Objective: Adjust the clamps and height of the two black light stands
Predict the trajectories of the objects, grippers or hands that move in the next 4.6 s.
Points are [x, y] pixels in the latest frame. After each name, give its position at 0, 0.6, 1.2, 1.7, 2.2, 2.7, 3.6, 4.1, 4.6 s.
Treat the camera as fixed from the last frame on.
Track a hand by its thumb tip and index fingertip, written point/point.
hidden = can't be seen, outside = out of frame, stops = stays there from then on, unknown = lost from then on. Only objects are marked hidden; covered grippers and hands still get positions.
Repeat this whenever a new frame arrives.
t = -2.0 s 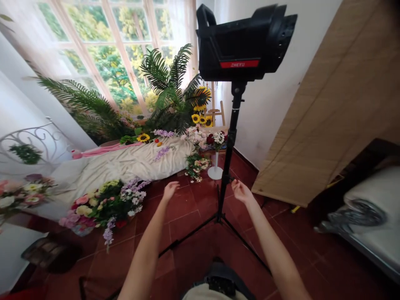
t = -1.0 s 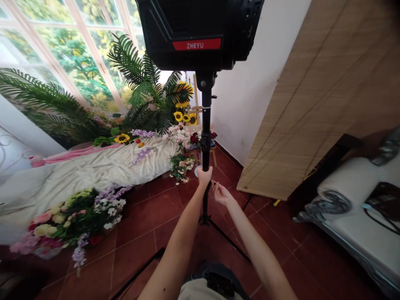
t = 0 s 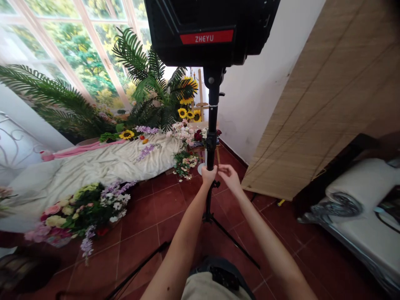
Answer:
black light stand with ZHEYU studio light: [212, 140] [213, 139] [210, 161] [210, 164] stops
left hand: [217, 166]/[213, 172] [219, 171]/[215, 171] [218, 180]/[214, 177] [218, 179]/[214, 176] stops
right hand: [219, 171]/[221, 168] [200, 146]/[206, 141] [202, 167]/[207, 163] [202, 169]/[206, 165] [219, 191]/[217, 186] [218, 189]/[219, 183] [220, 179]/[219, 191] [221, 182]/[222, 192] [217, 183]/[220, 187]

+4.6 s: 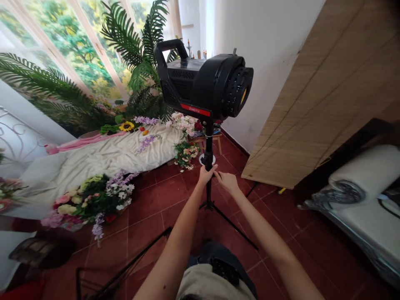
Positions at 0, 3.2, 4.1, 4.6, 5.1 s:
left hand: [217, 166]/[214, 167] outside outside outside outside
right hand: [215, 173]/[218, 177] outside outside outside outside

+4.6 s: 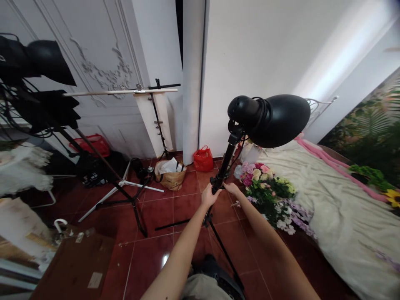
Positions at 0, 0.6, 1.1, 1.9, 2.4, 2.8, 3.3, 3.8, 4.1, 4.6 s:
right hand: [222, 182]/[225, 188] [227, 184]/[223, 187] [220, 181]/[223, 189] [223, 181]/[223, 187] [221, 188]/[221, 185] [224, 188]/[222, 185] [225, 185]/[223, 181] [224, 187]/[222, 185] [224, 209]/[223, 194] [212, 180]/[217, 173]

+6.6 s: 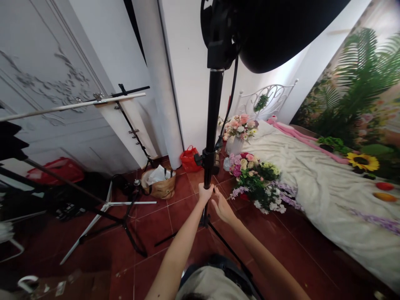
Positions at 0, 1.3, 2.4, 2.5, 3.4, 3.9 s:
black light stand with dome lamp: [209, 157] [208, 158] [210, 154] [211, 154] [203, 148] hidden
left hand: [214, 185]/[211, 189] [214, 187]/[212, 190] [215, 187]/[213, 187] [215, 188]/[212, 187] [217, 211]/[209, 202] unknown
right hand: [214, 202]/[214, 190] [213, 180]/[213, 178] unknown

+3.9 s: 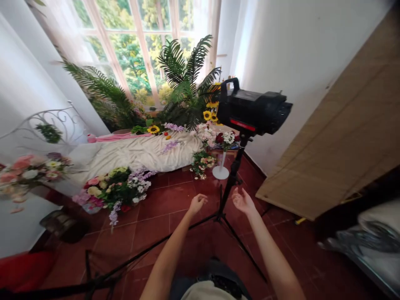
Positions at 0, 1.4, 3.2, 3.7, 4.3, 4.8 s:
black light stand with ZHEYU studio light: [236, 165] [236, 164] [245, 143] stops
left hand: [206, 199]/[207, 198] [238, 172]/[235, 169] [241, 166]/[239, 171] stops
right hand: [241, 189]/[237, 190] [241, 181]/[241, 177] [237, 141]/[242, 134] [239, 179]/[243, 174] [241, 177]/[241, 180] [240, 178]/[244, 182]

